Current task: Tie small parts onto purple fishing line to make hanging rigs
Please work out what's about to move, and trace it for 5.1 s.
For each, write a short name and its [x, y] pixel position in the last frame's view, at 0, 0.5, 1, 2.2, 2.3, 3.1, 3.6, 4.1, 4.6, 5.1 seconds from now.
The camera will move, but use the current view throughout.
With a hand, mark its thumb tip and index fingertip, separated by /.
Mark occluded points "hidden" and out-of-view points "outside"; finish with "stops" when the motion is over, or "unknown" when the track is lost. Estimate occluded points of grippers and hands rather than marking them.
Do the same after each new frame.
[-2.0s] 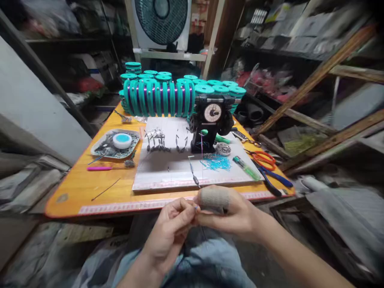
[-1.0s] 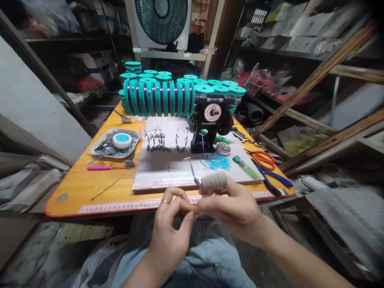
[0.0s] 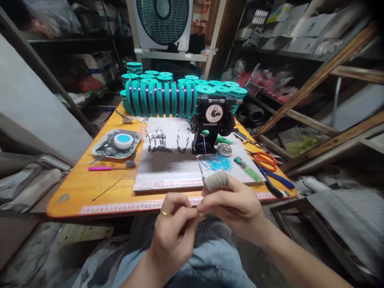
purple fishing line rig with grey sinker: [203, 182] [194, 180] [197, 178] [193, 178] [192, 177] [195, 177] [191, 179] [192, 181] [185, 185] [187, 183]
small metal swivel: [196, 207] [193, 204] hidden [190, 199] [190, 199] [190, 203] [190, 206] [192, 209] [179, 222] [180, 214]
left hand: [195, 212]/[201, 218] [186, 210]/[195, 211] [170, 188]/[172, 189] [188, 201]/[194, 199] [187, 201]/[194, 199] [176, 203]/[182, 199] [179, 211]/[189, 212] [181, 209]/[182, 208] [176, 205]/[176, 205] [165, 214]/[170, 214]
right hand: [203, 205]/[198, 211] [201, 204]/[189, 195] [200, 203]/[194, 199] [196, 199]/[192, 196] [196, 200]/[191, 196] [198, 197]/[193, 194] [197, 204]/[192, 202] [201, 208]/[195, 208] [193, 217]/[184, 220] [191, 212]/[185, 214]

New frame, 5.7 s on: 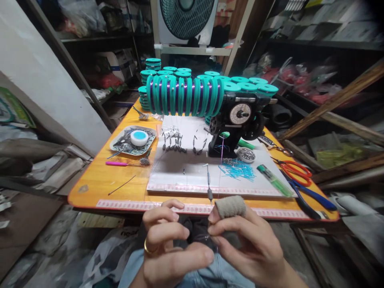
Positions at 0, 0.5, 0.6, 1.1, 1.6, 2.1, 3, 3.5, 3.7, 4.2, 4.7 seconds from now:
purple fishing line rig with grey sinker: [210, 194] [203, 191] [208, 192] [204, 192] [203, 191] [205, 191] [205, 192] [205, 192] [205, 193] [205, 192] [202, 191]
small metal swivel: [206, 237] [199, 227] [199, 228] [199, 229] [196, 226] [198, 226] [200, 227] [202, 230] stops
left hand: [199, 238]/[208, 260] [196, 249]/[201, 263] [196, 250]/[199, 264] [181, 230]/[193, 237] [187, 238]/[195, 246] [188, 242]/[199, 256] [195, 244]/[195, 250] [199, 247]/[194, 255] [196, 249]/[198, 258] [185, 246]/[190, 256] [187, 249]/[197, 237]
right hand: [218, 231]/[211, 235] [208, 228]/[204, 227] [207, 229]/[204, 228] [208, 230]/[204, 228] [205, 227]/[202, 226] [205, 228]/[201, 227] [207, 229]/[203, 226] [207, 230]/[206, 229] [207, 230]/[207, 230] [209, 229]/[209, 229] [202, 225]/[197, 221]

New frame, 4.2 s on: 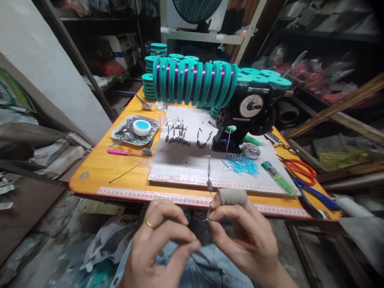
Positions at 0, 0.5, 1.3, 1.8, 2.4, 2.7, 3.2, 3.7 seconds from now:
purple fishing line rig with grey sinker: [209, 185] [206, 183] [210, 186] [210, 187] [194, 188] [199, 188] [196, 184] [193, 183]
small metal swivel: [207, 219] [207, 221] [206, 224] [204, 228] [173, 228] [180, 224] [186, 211] [183, 211]
thin dark needle tool: [123, 174] [123, 174] [123, 174] [123, 174] [123, 174] [130, 171] [175, 215] [172, 214]
left hand: [187, 236]/[192, 246] [189, 239]/[199, 228] [200, 238]/[212, 236] [198, 219]/[199, 222] [131, 176]/[132, 172] [125, 174]/[124, 179] [177, 220]/[183, 219] [173, 218]/[178, 219]
right hand: [212, 221]/[211, 221] [204, 217]/[200, 213] [212, 222]/[210, 223] [212, 226]/[210, 228] [185, 228]/[176, 233] [192, 224]/[185, 229] [192, 212]/[190, 213] [188, 213]/[186, 213]

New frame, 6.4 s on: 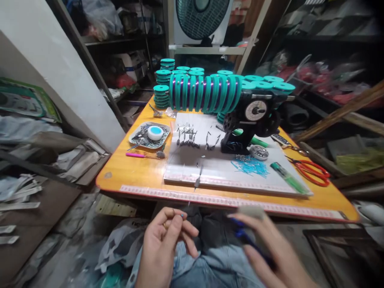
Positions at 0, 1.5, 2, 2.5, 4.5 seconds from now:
purple fishing line rig with grey sinker: [197, 183] [185, 182] [192, 182] [199, 182] [202, 179]
blue-handled pliers: [251, 242] [188, 229] [331, 183] [334, 193] [334, 193]
red-handled scissors: [310, 170] [310, 170] [310, 170] [310, 170] [300, 164]
left hand: [185, 212]/[186, 218] [146, 212]/[162, 239] unknown
right hand: [248, 241]/[239, 217] [192, 236]/[183, 238] [319, 191]/[322, 180] [192, 195]/[177, 166] [295, 168]/[297, 145]

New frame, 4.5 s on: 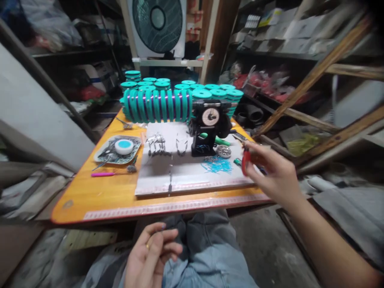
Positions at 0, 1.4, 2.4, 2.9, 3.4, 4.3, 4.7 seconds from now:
purple fishing line rig with grey sinker: [170, 189] [167, 190] [169, 163] [174, 192] [173, 187] [181, 179] [175, 179]
red-handled scissors: [246, 160] [250, 187] [258, 156] stops
left hand: [170, 232]/[163, 226] [160, 229]/[167, 230] [121, 188]/[124, 182] [183, 216]/[198, 223] [192, 254]/[208, 247] [195, 218]/[194, 208] [196, 222]/[201, 222]
right hand: [245, 163]/[243, 144] [243, 188]/[251, 169] [162, 134]/[162, 141] [162, 164]/[156, 164] [185, 255]/[188, 259] [201, 203]/[200, 204] [234, 176]/[235, 166]

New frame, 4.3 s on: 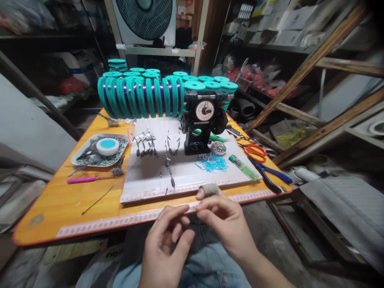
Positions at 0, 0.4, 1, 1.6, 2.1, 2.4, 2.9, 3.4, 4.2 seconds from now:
purple fishing line rig with grey sinker: [173, 182] [166, 181] [164, 177] [164, 176] [165, 175] [167, 176] [163, 175] [164, 175] [164, 180]
green lighter: [244, 167] [244, 167] [236, 239] [224, 234] [230, 235] [234, 235] [220, 234] [225, 234] [232, 238]
left hand: [190, 227]/[188, 214] [190, 230]/[196, 230] [207, 232]/[212, 230] [208, 226]/[212, 223] [208, 230]/[213, 228] [209, 234]/[216, 233] [201, 226]/[208, 224] [205, 228]/[209, 227] [208, 243]/[213, 248]
right hand: [196, 210]/[195, 211] [231, 175]/[232, 164] [240, 221]/[231, 249] [220, 219]/[222, 246] [235, 219]/[224, 242] [240, 221]/[223, 241] [214, 219]/[218, 245] [226, 216]/[217, 243] [216, 236]/[209, 243]

